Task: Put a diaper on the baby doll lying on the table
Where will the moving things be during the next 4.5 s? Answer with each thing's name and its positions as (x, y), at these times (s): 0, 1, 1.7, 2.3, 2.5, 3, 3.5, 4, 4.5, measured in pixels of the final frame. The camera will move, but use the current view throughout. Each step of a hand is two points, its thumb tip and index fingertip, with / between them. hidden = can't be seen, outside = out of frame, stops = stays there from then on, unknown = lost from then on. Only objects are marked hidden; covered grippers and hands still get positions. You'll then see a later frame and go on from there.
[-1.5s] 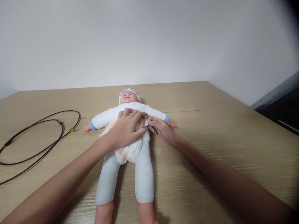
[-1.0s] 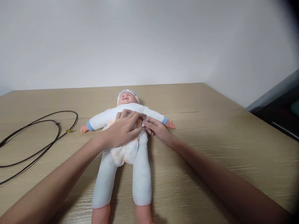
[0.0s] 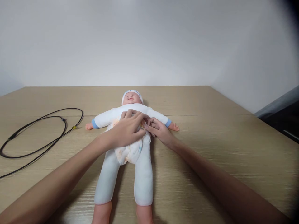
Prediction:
white diaper with orange print: (129, 147) (129, 147) (129, 147) (129, 147) (129, 147) (129, 147) (130, 148) (132, 140) (133, 136)
left hand: (142, 129)/(148, 123) (142, 130)/(145, 127) (143, 130)/(147, 124) (143, 130)/(145, 124) (142, 130)/(145, 125) (142, 130)/(145, 124) (143, 129)/(144, 125) (136, 117)/(139, 107) (106, 135)/(98, 136)
right hand: (144, 125)/(149, 127) (146, 126)/(152, 128) (147, 126)/(152, 127) (146, 124)/(152, 127) (145, 124)/(151, 127) (145, 124)/(151, 127) (151, 119)/(151, 125) (158, 115)/(154, 120) (154, 117)/(154, 122)

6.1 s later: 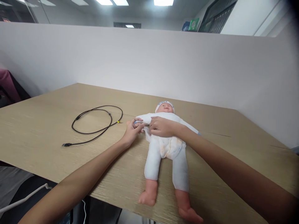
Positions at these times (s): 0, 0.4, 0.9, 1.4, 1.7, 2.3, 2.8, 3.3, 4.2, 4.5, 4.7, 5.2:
left hand: (147, 123)/(142, 121) (147, 123)/(144, 122) (160, 123)/(156, 121) (161, 123)/(157, 125) (161, 124)/(158, 126) (164, 123)/(159, 124) (166, 124)/(160, 125) (166, 124)/(161, 126) (163, 126)/(156, 124) (163, 126)/(156, 124) (164, 126)/(156, 124) (164, 124)/(156, 123)
right hand: (151, 130)/(156, 137) (159, 124)/(154, 125) (161, 123)/(156, 123) (162, 123)/(157, 123) (162, 123)/(156, 123) (161, 123)/(156, 124) (161, 123)/(157, 124) (164, 120)/(157, 124) (163, 125)/(156, 124) (160, 124)/(156, 125) (162, 125)/(156, 124) (164, 123)/(156, 123)

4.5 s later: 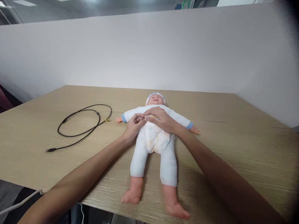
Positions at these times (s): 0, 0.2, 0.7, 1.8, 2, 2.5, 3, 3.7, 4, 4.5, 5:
left hand: (149, 118)/(143, 117) (149, 119)/(144, 117) (149, 116)/(143, 117) (153, 150)/(145, 152) (153, 150)/(148, 153) (154, 151)/(147, 139) (153, 149)/(150, 147) (157, 148)/(154, 141) (153, 146)/(153, 140) (152, 139)/(153, 138) (145, 131)/(146, 135)
right hand: (147, 116)/(143, 118) (149, 117)/(143, 117) (151, 115)/(143, 117) (168, 155)/(168, 152) (163, 151)/(166, 155) (160, 150)/(166, 145) (162, 150)/(167, 147) (164, 149)/(165, 147) (162, 148)/(159, 139) (165, 141)/(162, 142) (169, 138)/(164, 135)

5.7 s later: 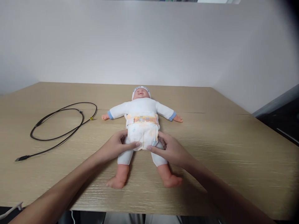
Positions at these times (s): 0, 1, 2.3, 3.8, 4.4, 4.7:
left hand: (141, 143)/(140, 138) (139, 153)/(140, 137) (138, 151)/(141, 141) (140, 152)/(140, 136) (137, 151)/(140, 142) (136, 151)/(140, 140)
right hand: (148, 146)/(147, 138) (145, 153)/(147, 141) (145, 153)/(146, 144) (145, 147)/(146, 140) (142, 154)/(145, 146) (143, 153)/(146, 147)

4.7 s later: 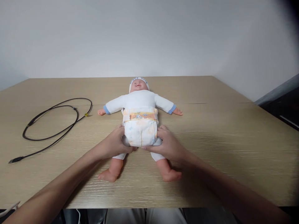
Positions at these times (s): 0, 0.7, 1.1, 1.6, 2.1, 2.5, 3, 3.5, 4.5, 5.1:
left hand: (135, 146)/(139, 134) (134, 146)/(138, 135) (141, 145)/(142, 133) (139, 138)/(138, 136) (139, 134)/(133, 139) (139, 131)/(132, 139) (135, 127)/(135, 137) (139, 135)/(137, 133) (140, 139)/(138, 135) (135, 147)/(135, 136)
right hand: (143, 148)/(145, 142) (143, 147)/(143, 136) (143, 141)/(144, 138) (145, 136)/(148, 140) (146, 135)/(145, 136) (147, 133)/(149, 139) (147, 133)/(152, 141) (147, 134)/(149, 138) (141, 149)/(144, 139) (143, 145)/(144, 140)

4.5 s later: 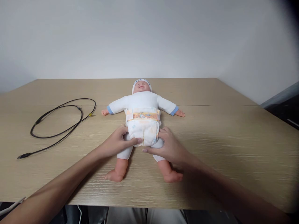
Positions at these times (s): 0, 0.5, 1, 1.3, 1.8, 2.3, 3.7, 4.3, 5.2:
left hand: (143, 140)/(140, 136) (137, 148)/(137, 137) (134, 146)/(136, 139) (133, 147)/(137, 138) (132, 147)/(137, 138) (131, 143)/(139, 135) (131, 135)/(139, 134) (131, 135)/(139, 132) (138, 123)/(141, 132)
right hand: (143, 150)/(146, 139) (144, 145)/(146, 140) (146, 148)/(145, 139) (148, 147)/(147, 140) (148, 147)/(148, 139) (151, 146)/(149, 134) (156, 141)/(155, 138) (155, 142)/(155, 138) (148, 132)/(147, 132)

